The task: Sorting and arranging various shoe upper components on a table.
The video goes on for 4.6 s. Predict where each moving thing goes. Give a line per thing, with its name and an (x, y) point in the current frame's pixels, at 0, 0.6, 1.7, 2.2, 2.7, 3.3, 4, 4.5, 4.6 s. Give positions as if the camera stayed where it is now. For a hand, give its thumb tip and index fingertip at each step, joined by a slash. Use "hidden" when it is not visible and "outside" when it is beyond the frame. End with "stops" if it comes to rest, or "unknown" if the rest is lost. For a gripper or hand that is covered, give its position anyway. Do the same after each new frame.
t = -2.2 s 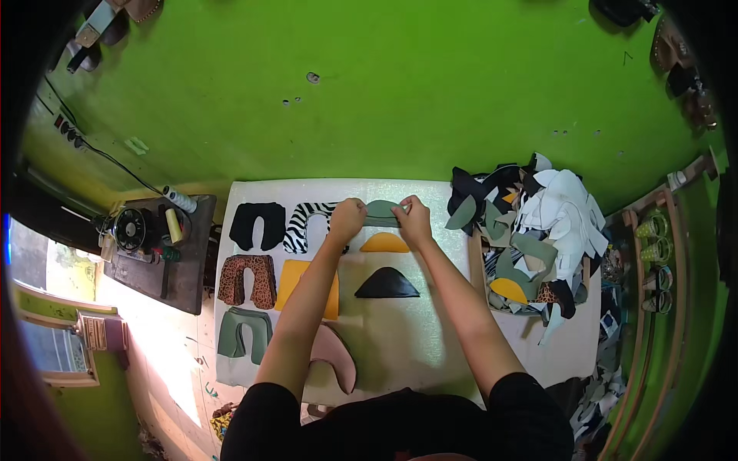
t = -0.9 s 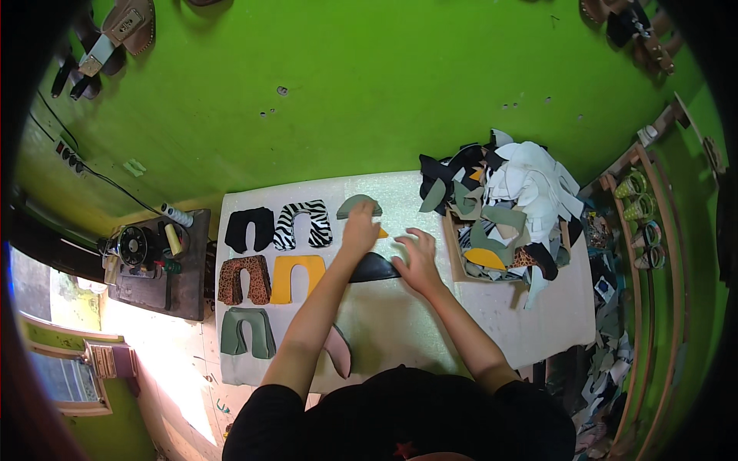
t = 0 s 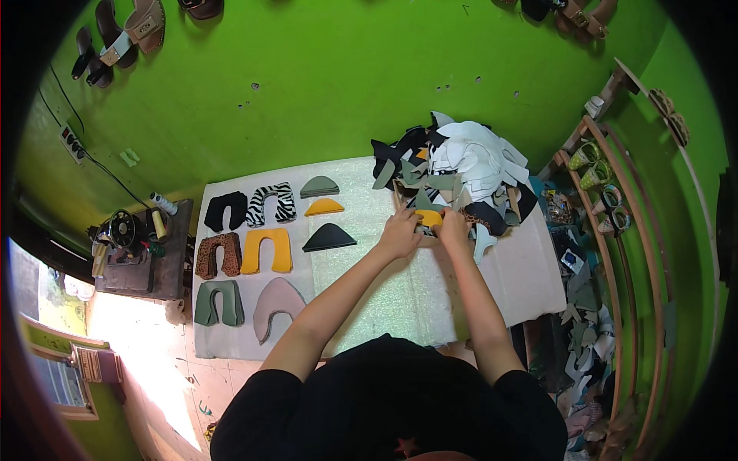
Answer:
yellow half-moon piece: (429, 217) (418, 185) (407, 184) (395, 187) (391, 210) (387, 236) (381, 240) (359, 237) (349, 239)
yellow half-moon piece: (423, 153) (423, 153) (425, 146) (433, 159) (427, 206) (397, 226) (383, 235) (361, 233) (351, 235)
left hand: (420, 234)/(419, 216) (415, 191)/(419, 192) (399, 194)/(403, 191) (388, 196)/(391, 192) (383, 210)/(385, 203) (371, 211)/(395, 211) (378, 244)/(390, 219) (344, 248)/(356, 220) (337, 249)/(347, 219)
right hand: (436, 228)/(442, 216) (431, 183)/(431, 181) (421, 139)/(421, 138) (440, 134)/(437, 133) (423, 189)/(418, 169) (390, 227)/(383, 219) (380, 228)/(378, 221) (381, 244)/(377, 219) (373, 242)/(370, 224)

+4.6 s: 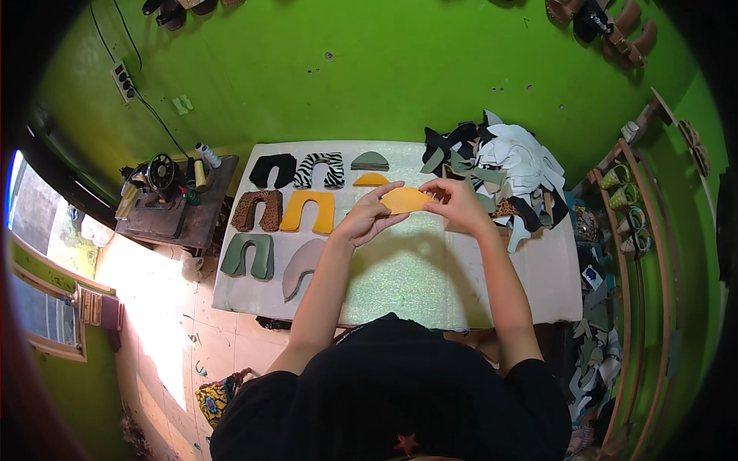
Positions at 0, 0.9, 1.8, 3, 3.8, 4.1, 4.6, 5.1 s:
yellow half-moon piece: (405, 202) (376, 194) (372, 186) hidden hidden hidden hidden hidden
yellow half-moon piece: (406, 199) (375, 192) (372, 185) stops
green U-shaped shoe upper: (489, 176) (489, 176) (489, 176) (489, 176) (495, 185) (514, 191) (510, 180) (515, 187)
left hand: (390, 211)/(403, 187) (366, 198)/(368, 189) (358, 187)/(360, 181) (387, 191)/(384, 185) (440, 219)/(440, 214) (448, 218)/(448, 213) (471, 218)/(473, 209) (462, 195)/(461, 189)
right hand: (425, 210)/(424, 193) (391, 193)/(393, 192) (387, 186)/(391, 186) (399, 196)/(399, 195) (500, 196)/(505, 197) (529, 175)/(530, 177) (521, 159)/(522, 158) (528, 169)/(528, 169)

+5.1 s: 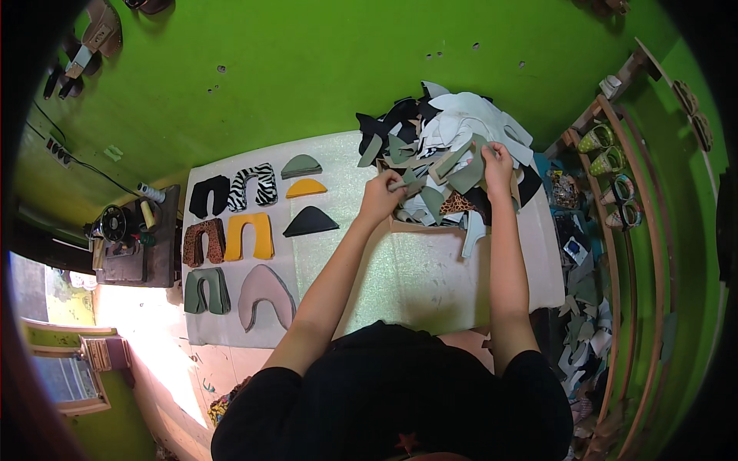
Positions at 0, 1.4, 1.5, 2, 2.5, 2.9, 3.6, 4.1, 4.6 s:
green half-moon piece: (406, 184) (378, 188) (373, 192) (380, 205) (363, 209) (355, 222) (361, 245) (356, 221) (361, 218)
green half-moon piece: hidden (451, 159) (454, 148) (430, 186) (406, 218) (377, 210) (359, 211) (361, 208) (365, 209)
left hand: (404, 191)/(401, 185) (353, 180)/(371, 186) (338, 180)/(368, 186) (373, 204)/(365, 182) (353, 207)/(357, 200) (352, 220)/(353, 202) (348, 218)/(342, 201) (359, 222)/(352, 200) (358, 221)/(360, 202)
right hand: (484, 146)/(484, 145) (438, 163)/(443, 164) (453, 150)/(459, 149) (433, 192)/(440, 190) (411, 224)/(411, 215) (387, 213)/(389, 209) (363, 217)/(365, 225) (364, 220)/(374, 225) (365, 219)/(376, 224)

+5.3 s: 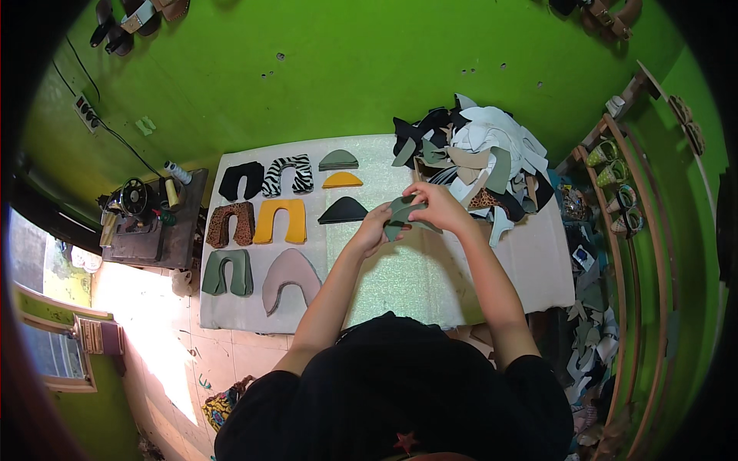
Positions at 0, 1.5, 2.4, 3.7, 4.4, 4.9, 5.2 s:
green half-moon piece: (398, 219) (375, 233) (368, 217) (343, 163) hidden hidden hidden
green half-moon piece: (406, 211) (376, 230) (366, 214) (342, 159) stops
black U-shaped shoe upper: hidden hidden hidden hidden (417, 135) (415, 127) (437, 107)
left hand: (390, 208)/(401, 205) (372, 232)/(384, 222) (371, 228)/(365, 218) (330, 166)/(328, 162) (402, 183)/(402, 172) (403, 169)/(399, 153) (436, 169)/(431, 160)
right hand: (413, 218)/(407, 197) (391, 225)/(384, 201) (380, 213)/(384, 213) (356, 163)/(361, 161) (418, 142)/(420, 139) (421, 131)/(430, 130) (444, 110)/(450, 123)

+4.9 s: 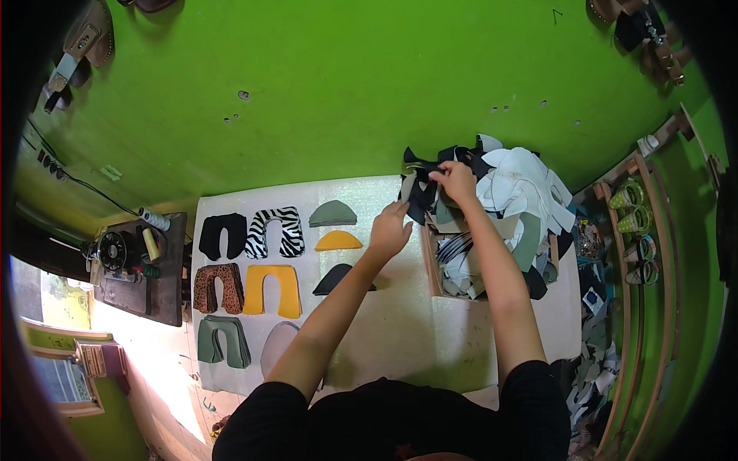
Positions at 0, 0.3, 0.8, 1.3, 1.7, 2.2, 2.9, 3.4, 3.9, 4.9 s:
black U-shaped shoe upper: (424, 167) (453, 147) (483, 168) (490, 172) (486, 175) (505, 206) (469, 268) (396, 333) (379, 345) (301, 352)
black U-shaped shoe upper: hidden (423, 189) (423, 189) (416, 186) (419, 185) (430, 176) (395, 286) (383, 335) (346, 322) (297, 363)
left hand: (409, 224)/(404, 204) (451, 231)/(444, 218) (428, 210)/(426, 206) (408, 210)/(413, 184) (421, 203)/(422, 195) (442, 180)/(434, 174) (392, 276)/(396, 265) (377, 322)/(388, 311) (345, 342)/(320, 310) (270, 351)/(305, 354)
right hand: (432, 175)/(442, 171) (462, 152)/(468, 166) (496, 163)/(499, 153) (505, 178)/(503, 174) (501, 180)/(498, 179) (522, 206)/(518, 213) (476, 251)/(471, 252) (381, 324)/(385, 312) (373, 334)/(365, 327) (325, 336)/(329, 332)

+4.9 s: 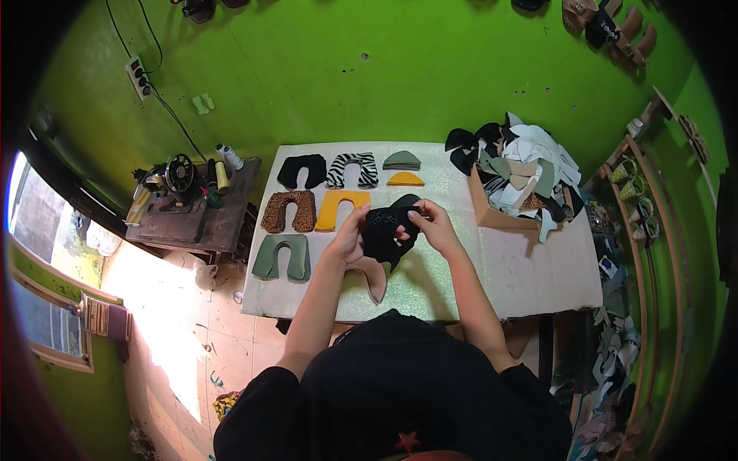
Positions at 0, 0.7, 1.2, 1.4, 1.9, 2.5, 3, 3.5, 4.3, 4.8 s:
black U-shaped shoe upper: (389, 222) (404, 207) (390, 215) (385, 216) (385, 201) (362, 206) (305, 164) stops
black U-shaped shoe upper: (379, 240) (385, 238) (379, 235) (376, 235) (361, 217) (348, 217) (302, 169) (301, 170) hidden hidden
left hand: (370, 207)/(397, 215) (374, 220)/(404, 220) (365, 213)/(396, 216) (361, 212)/(394, 215) (354, 210)/(372, 205) (354, 229)/(343, 211) (286, 181)/(285, 178) (284, 176)/(284, 170) (294, 192)/(291, 176) (315, 178)/(312, 166)
right hand: (409, 214)/(411, 213) (415, 195)/(420, 206) (414, 206)/(401, 212) (405, 216)/(395, 221) (411, 215)/(405, 219) (387, 211)/(386, 207) (324, 171)/(329, 160) (320, 180)/(318, 169) (317, 189)/(315, 177) (410, 189)/(411, 183)

